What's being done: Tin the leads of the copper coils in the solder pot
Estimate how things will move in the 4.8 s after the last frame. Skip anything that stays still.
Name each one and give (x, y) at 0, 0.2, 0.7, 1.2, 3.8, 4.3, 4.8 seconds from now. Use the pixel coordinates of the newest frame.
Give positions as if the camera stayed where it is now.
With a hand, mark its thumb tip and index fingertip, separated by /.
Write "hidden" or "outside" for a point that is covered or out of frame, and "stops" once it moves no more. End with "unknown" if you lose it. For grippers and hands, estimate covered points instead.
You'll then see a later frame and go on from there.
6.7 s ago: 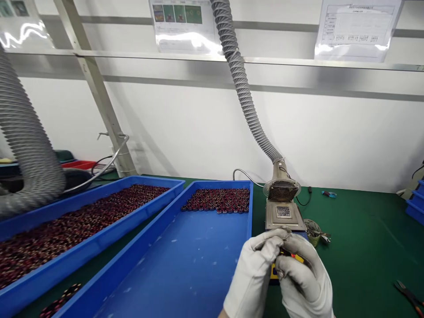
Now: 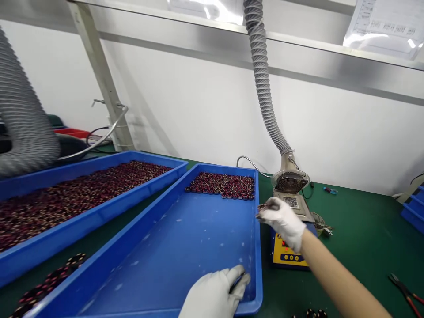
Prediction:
small bunch of copper coils: (263, 211) (218, 226) (218, 209) (218, 209) (241, 204) hidden hidden
left hand: (241, 277)/(245, 275) (240, 277)/(243, 280) (238, 287)/(242, 284) (224, 229)/(220, 223) (245, 207)/(242, 205) (230, 203)/(225, 200) (233, 189)/(228, 193)
right hand: (256, 213)/(261, 205) (211, 228)/(214, 223) (212, 230)/(214, 225) (222, 230)/(230, 217) unknown

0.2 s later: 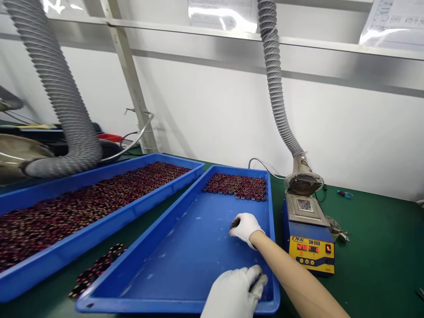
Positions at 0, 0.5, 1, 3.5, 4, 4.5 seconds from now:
small bunch of copper coils: (235, 224) (233, 208) (233, 208) (255, 204) hidden hidden
left hand: (258, 274)/(261, 278) (256, 284)/(259, 282) (240, 228)/(236, 221) (258, 207)/(255, 205) (243, 203)/(239, 200) (248, 189)/(243, 193)
right hand: (228, 226)/(231, 222) (229, 228)/(230, 224) (237, 229)/(244, 216) unknown

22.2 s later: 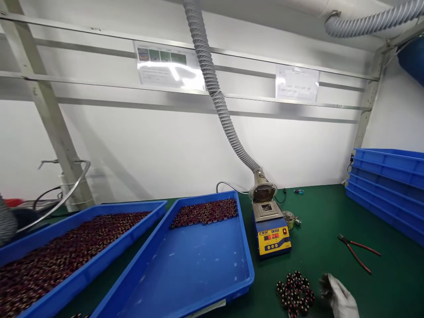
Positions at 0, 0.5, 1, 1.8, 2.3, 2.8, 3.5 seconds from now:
small bunch of copper coils: hidden hidden hidden (282, 210) (275, 217) (273, 224) (265, 224)
right hand: (329, 279)/(321, 278) (313, 283)/(310, 281) (314, 280)/(311, 279) (285, 209)/(278, 209) (279, 218)/(277, 217) (275, 217)/(274, 222) (263, 229)/(262, 221)

